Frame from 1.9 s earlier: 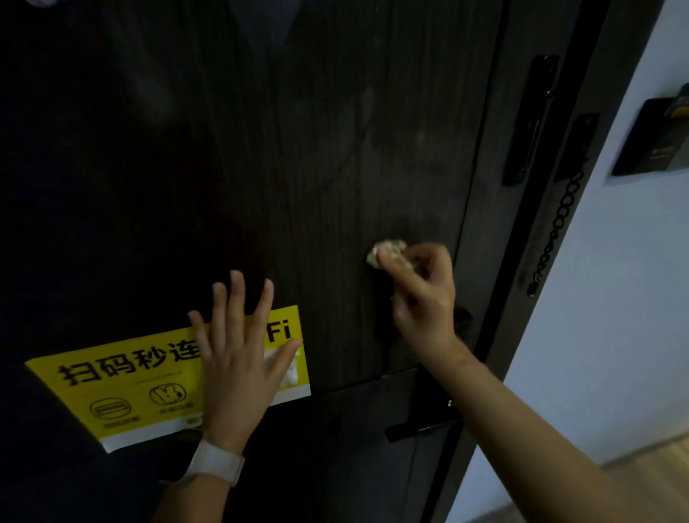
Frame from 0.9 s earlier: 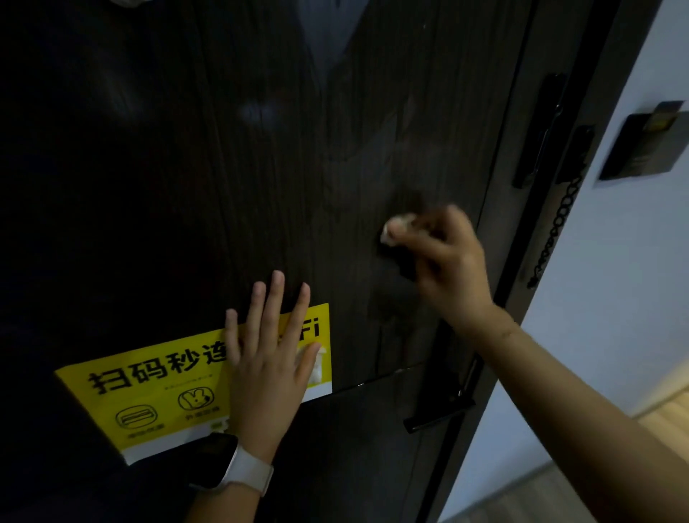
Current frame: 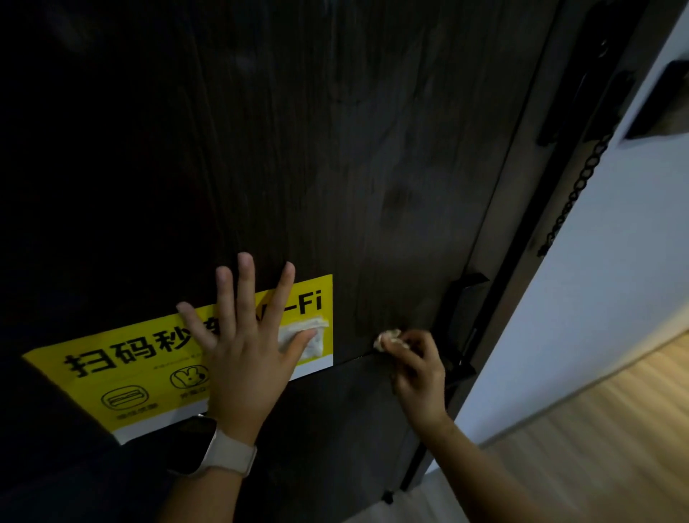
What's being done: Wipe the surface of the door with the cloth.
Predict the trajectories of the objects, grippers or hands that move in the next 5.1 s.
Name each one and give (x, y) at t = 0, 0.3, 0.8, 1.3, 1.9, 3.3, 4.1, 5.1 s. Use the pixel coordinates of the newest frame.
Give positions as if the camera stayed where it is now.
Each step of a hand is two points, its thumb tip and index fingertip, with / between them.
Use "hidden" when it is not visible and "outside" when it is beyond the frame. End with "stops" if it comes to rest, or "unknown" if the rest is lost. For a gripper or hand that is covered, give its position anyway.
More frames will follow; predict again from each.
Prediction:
small crumpled patterned cloth: (388, 342) (441, 311) (347, 358) (368, 356) (393, 323) (332, 260) (446, 46) outside
left hand: (311, 324)/(282, 260) (312, 325)/(283, 257) (316, 326)/(283, 257) (315, 326)/(282, 257) (314, 328)/(283, 259) (301, 327)/(275, 262) (244, 175)/(210, 76) outside
right hand: (393, 349)/(383, 333) (442, 321)/(445, 309) (349, 370)/(344, 357) (367, 362)/(366, 354) (397, 343)/(394, 317) (346, 279)/(330, 249) (450, 94)/(456, 30) outside

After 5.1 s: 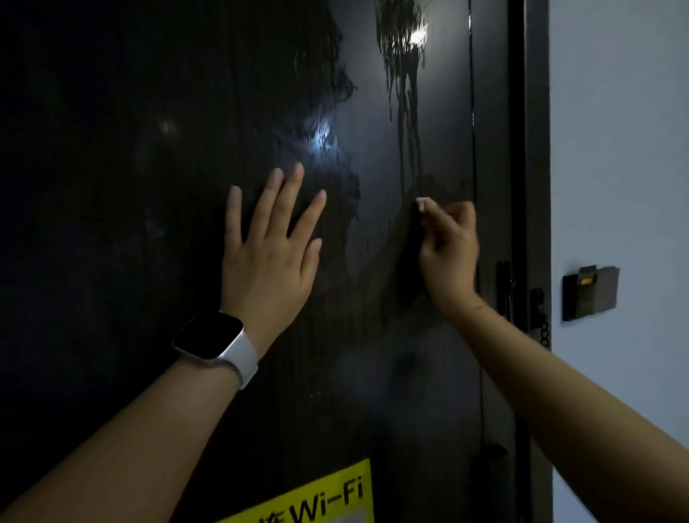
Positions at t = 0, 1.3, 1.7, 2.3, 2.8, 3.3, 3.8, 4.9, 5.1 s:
small crumpled patterned cloth: (423, 205) (332, 173) (352, 111) (347, 117) (334, 59) (321, 11) outside outside outside
left hand: (313, 238)/(313, 189) (310, 123)/(304, 79) (311, 76)/(299, 21) (312, 72)/(297, 23) (312, 72)/(298, 24) (306, 69)/(285, 8) (306, 70)/(287, 28) outside (366, 1)/outside
right hand: (432, 226)/(421, 200) (350, 188)/(327, 166) (372, 120)/(352, 101) (370, 119)/(345, 111) (355, 74)/(336, 49) (343, 31)/(326, 2) outside outside outside

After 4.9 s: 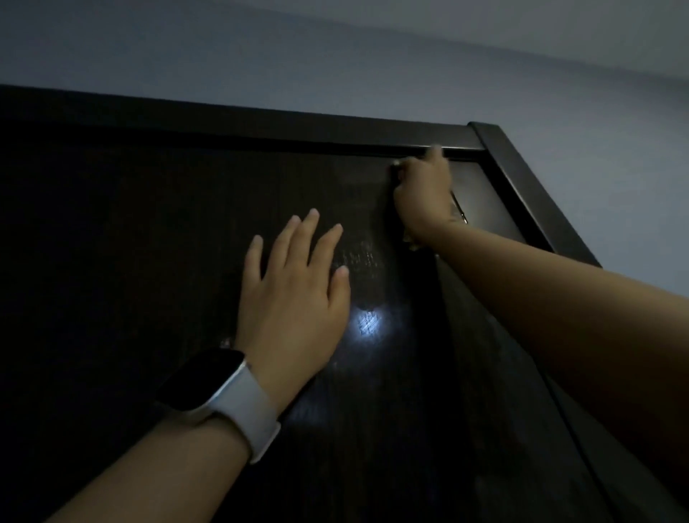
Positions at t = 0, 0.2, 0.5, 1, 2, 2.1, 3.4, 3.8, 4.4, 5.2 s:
small crumpled patterned cloth: (398, 166) (322, 158) (405, 160) (501, 175) (443, 181) (432, 164) (511, 322) (491, 235) (462, 166) outside
left hand: (340, 259)/(332, 211) (353, 277)/(335, 241) (351, 282)/(334, 249) (365, 280)/(351, 248) (459, 261)/(437, 228) (456, 260)/(434, 231) (460, 256)/(438, 221) (470, 259)/(441, 224) (464, 259)/(438, 227) (541, 417)/(503, 360)
right hand: (405, 179)/(401, 171) (328, 170)/(322, 153) (419, 167)/(411, 154) (497, 156)/(484, 153) (462, 180)/(442, 170) (452, 162)/(433, 151) (531, 328)/(497, 322) (511, 240)/(485, 228) (477, 165)/(463, 156) outside/(648, 513)

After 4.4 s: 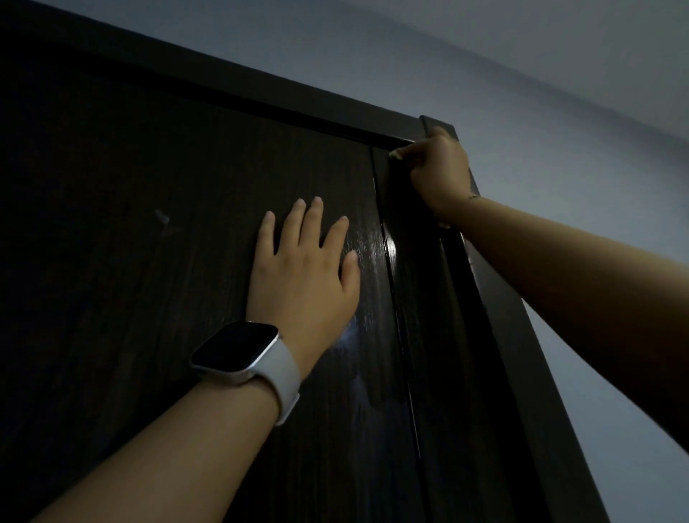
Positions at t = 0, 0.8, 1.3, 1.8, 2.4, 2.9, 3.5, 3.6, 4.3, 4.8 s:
small crumpled patterned cloth: (396, 156) outside (414, 329) outside outside outside outside outside outside hidden
left hand: (351, 249)/(340, 211) (379, 446)/(362, 372) (371, 466)/(356, 388) (343, 489)/(330, 401) (310, 507)/(299, 415) outside/(303, 429) outside outside outside outside
right hand: (411, 158)/(399, 146) outside (426, 341)/(411, 315) outside outside outside outside outside outside unknown

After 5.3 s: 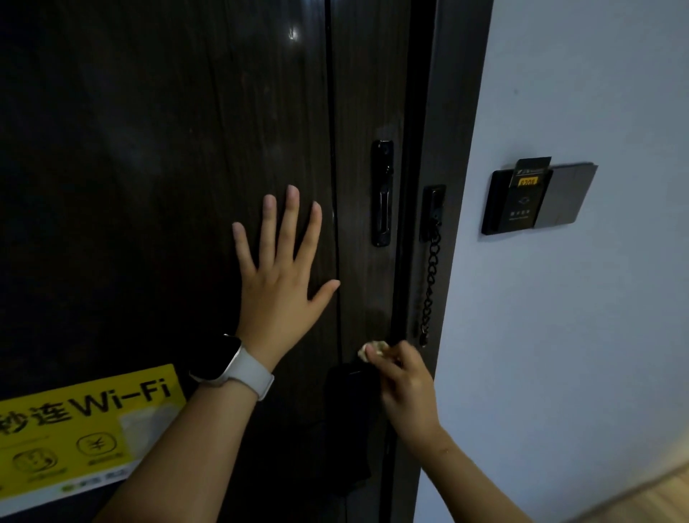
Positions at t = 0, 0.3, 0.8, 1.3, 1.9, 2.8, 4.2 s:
small crumpled patterned cloth: (374, 352) (415, 201) (395, 250) (389, 318) (385, 391) outside outside
left hand: (334, 277)/(311, 201) (335, 278)/(310, 202) (334, 277)/(312, 202) (348, 372)/(325, 306) (346, 374)/(320, 314) (283, 492)/(275, 446) outside
right hand: (381, 378)/(365, 342) (423, 181)/(423, 155) (401, 278)/(396, 245) (402, 341)/(392, 308) (401, 415)/(382, 381) outside outside

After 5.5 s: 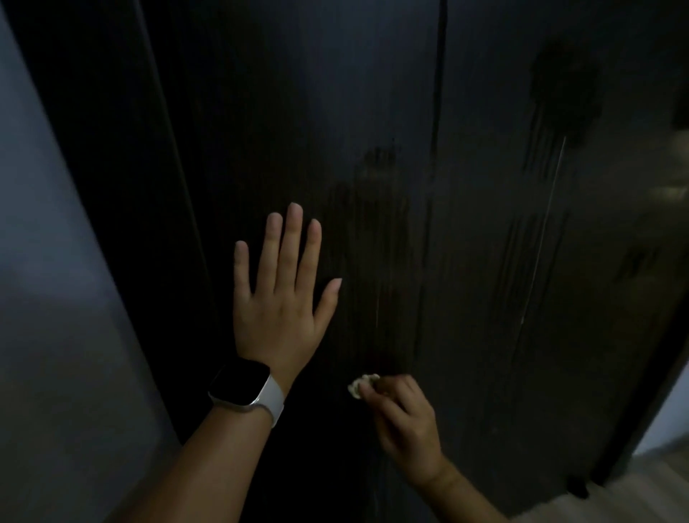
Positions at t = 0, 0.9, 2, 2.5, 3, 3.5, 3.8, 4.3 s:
small crumpled patterned cloth: (363, 385) (412, 222) (451, 98) (430, 31) outside outside outside outside
left hand: (333, 276)/(307, 216) (336, 276)/(310, 219) (191, 137)/(136, 46) (177, 143)/(103, 44) (178, 146)/(106, 45) (178, 148)/(108, 48) (180, 149)/(116, 53) (173, 140)/(116, 58)
right hand: (374, 395)/(361, 377) (423, 235)/(417, 211) (459, 120)/(452, 79) (443, 46)/(430, 9) outside outside outside outside

